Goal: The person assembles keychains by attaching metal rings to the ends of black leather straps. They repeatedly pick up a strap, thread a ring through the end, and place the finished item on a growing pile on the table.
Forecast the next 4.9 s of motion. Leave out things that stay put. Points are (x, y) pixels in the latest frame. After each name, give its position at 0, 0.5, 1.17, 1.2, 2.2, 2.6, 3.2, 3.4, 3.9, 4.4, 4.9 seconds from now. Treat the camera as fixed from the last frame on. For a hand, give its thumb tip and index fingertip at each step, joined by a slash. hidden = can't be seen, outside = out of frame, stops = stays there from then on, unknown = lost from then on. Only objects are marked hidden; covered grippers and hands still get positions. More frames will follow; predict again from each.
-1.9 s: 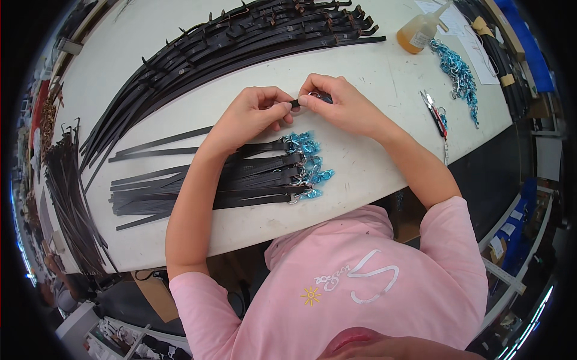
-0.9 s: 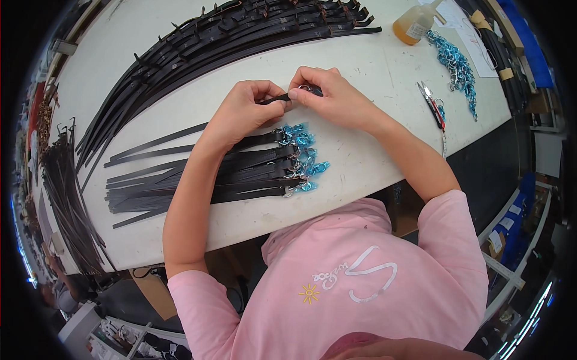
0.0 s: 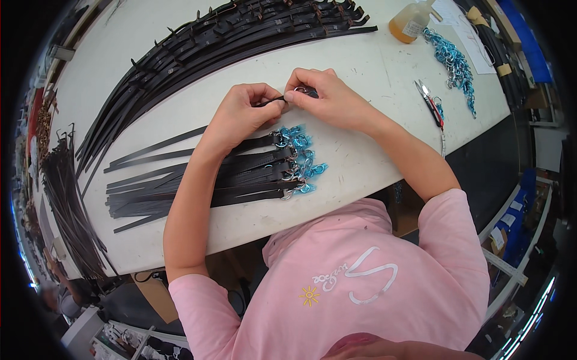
black leather strap with metal clasp: (201, 130) (200, 131) (201, 131) (201, 131) (190, 136) (190, 136) (194, 134) stops

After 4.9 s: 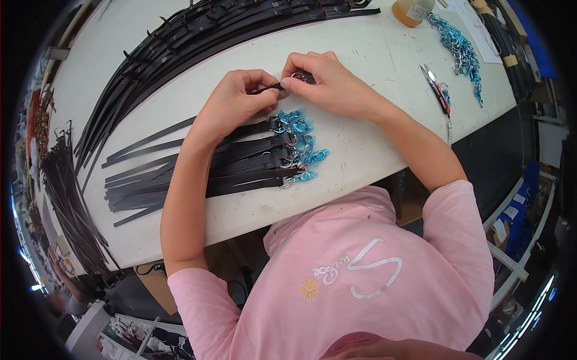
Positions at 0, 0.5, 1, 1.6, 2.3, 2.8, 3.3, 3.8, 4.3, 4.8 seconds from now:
black leather strap with metal clasp: (190, 121) (190, 121) (185, 123) (187, 122) (177, 122) (187, 116) (189, 118) (192, 116) stops
left hand: (275, 90)/(280, 93) (278, 93)/(279, 95) (276, 94)/(278, 95) (277, 95)/(278, 97) (250, 84)/(245, 76) (264, 95)/(264, 87) (277, 95)/(277, 95) stops
right hand: (286, 83)/(292, 80) (287, 83)/(293, 81) (286, 84)/(292, 82) (286, 86)/(291, 84) (284, 82)/(289, 81) (281, 90)/(286, 90) (286, 86)/(290, 87) (287, 85)/(292, 84) (285, 86)/(289, 85) (284, 88)/(287, 85)

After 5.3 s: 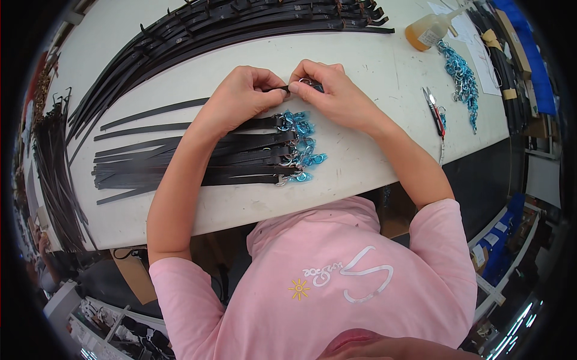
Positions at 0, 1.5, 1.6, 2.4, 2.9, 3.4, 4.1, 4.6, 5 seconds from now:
left hand: (282, 97)/(282, 95) (283, 99)/(279, 97) (283, 98)/(279, 97) (285, 99)/(281, 96) (283, 87)/(279, 93) (271, 82)/(267, 87) (283, 95)/(284, 83) (282, 98)/(285, 87) (283, 99)/(286, 88)
right hand: (294, 88)/(297, 86) (291, 88)/(294, 85) (291, 88)/(294, 84) (291, 88)/(294, 85) (297, 84)/(292, 84) (305, 84)/(303, 75) (304, 91)/(300, 85) stops

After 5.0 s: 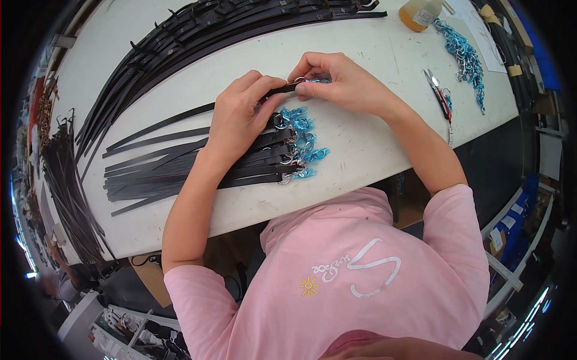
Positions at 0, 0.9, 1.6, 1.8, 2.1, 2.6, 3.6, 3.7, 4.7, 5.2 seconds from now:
right hand: (300, 89)/(296, 83) (287, 85)/(294, 98) (291, 82)/(295, 93) (296, 85)/(295, 92) (298, 95)/(295, 90) (298, 94)/(296, 88) (302, 98)/(298, 87) (302, 97)/(297, 87) (305, 87)/(300, 83) (298, 92)/(295, 85)

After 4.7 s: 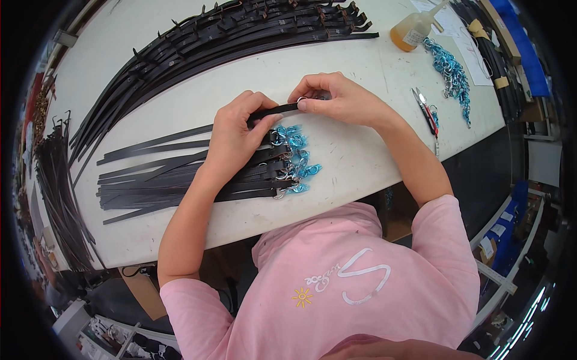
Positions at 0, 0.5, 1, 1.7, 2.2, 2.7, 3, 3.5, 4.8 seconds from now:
left hand: (279, 117)/(271, 110) (275, 120)/(276, 113) (275, 119)/(275, 113) (273, 118)/(273, 115) (271, 117)/(273, 116) (273, 117)/(273, 118) (272, 111)/(275, 115) (274, 110)/(271, 116) (280, 108)/(281, 117)

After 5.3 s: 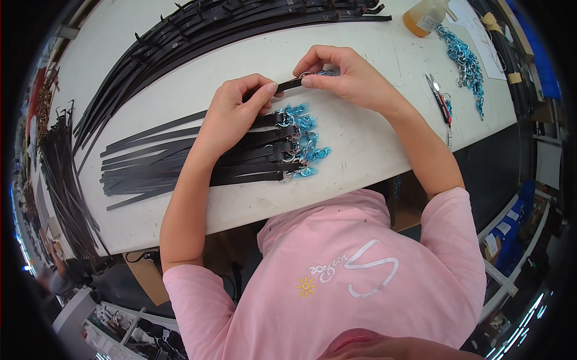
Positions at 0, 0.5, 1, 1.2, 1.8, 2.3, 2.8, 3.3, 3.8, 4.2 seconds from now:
black leather strap with metal clasp: (202, 114) (202, 113) (205, 114) (202, 117) (185, 136) (194, 127) stops
black leather strap: hidden hidden hidden hidden hidden hidden (205, 97) (152, 106) (217, 82) (252, 109)
metal clasp with blue film: hidden hidden hidden hidden hidden hidden hidden (482, 37) (285, 75) (288, 98)
left hand: (276, 86)/(277, 97) (273, 89)/(273, 95) (282, 96)/(281, 102) (280, 95)/(278, 101) (166, 139)/(159, 159) (137, 79)/(132, 72) (211, 103)/(217, 86) (206, 89)/(215, 70) (245, 77)/(252, 82) (273, 101)/(274, 104)
right hand: (304, 83)/(302, 76) (305, 83)/(303, 76) (291, 91)/(299, 101) (294, 91)/(302, 99) (292, 126)/(283, 114) (305, 81)/(300, 81) (449, 28)/(449, 34) (471, 35)/(472, 34) (295, 77)/(299, 71) (292, 99)/(290, 88)

